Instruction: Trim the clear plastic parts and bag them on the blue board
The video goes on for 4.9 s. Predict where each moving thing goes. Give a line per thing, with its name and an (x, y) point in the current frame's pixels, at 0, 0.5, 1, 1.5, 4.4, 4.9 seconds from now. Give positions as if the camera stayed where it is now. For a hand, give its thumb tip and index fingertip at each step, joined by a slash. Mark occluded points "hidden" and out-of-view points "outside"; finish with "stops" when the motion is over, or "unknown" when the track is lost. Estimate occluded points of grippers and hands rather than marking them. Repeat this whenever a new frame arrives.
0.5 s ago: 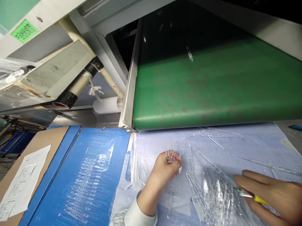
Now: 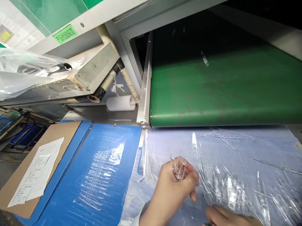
yellow-handled cutters: hidden (224, 151) (226, 150) (234, 221) hidden hidden
bunch of clear plastic parts: (179, 169) (170, 179) (169, 182) (182, 204) hidden outside
left hand: (196, 174)/(193, 175) (176, 182)/(176, 187) (169, 185)/(169, 190) outside unknown

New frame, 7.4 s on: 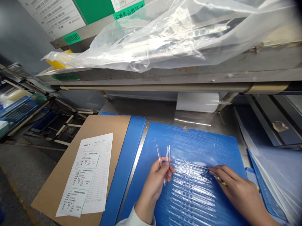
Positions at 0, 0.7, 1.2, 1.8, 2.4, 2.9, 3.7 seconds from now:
yellow-handled cutters: (223, 183) (225, 183) (223, 181) (225, 177) (222, 178) (224, 175) (221, 173)
bunch of clear plastic parts: (165, 162) (172, 164) (174, 159) (168, 149) (174, 159) (162, 147) hidden
left hand: (171, 160)/(171, 161) (179, 167)/(177, 167) (179, 162)/(179, 166) (172, 151)/(170, 152) (182, 159)/(181, 162) (167, 149)/(171, 153) (175, 157)/(180, 155)
right hand: (221, 175)/(210, 171) (216, 174)/(207, 165) (210, 175)/(208, 177) (220, 170)/(211, 167) (213, 168)/(206, 159) (221, 169)/(210, 165) (218, 167)/(209, 161)

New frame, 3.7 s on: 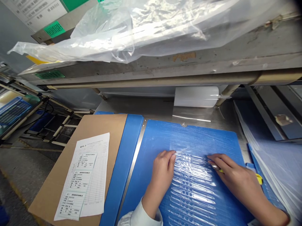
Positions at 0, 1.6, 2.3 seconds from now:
yellow-handled cutters: (222, 171) hidden (187, 142)
left hand: (174, 155)/(179, 153) (178, 160)/(184, 154) (183, 169)/(181, 155)

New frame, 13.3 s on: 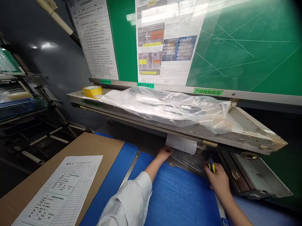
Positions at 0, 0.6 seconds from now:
yellow-handled cutters: (211, 166) outside
left hand: (174, 150)/(173, 150) (164, 184)/(163, 188)
right hand: (202, 162)/(203, 163) outside

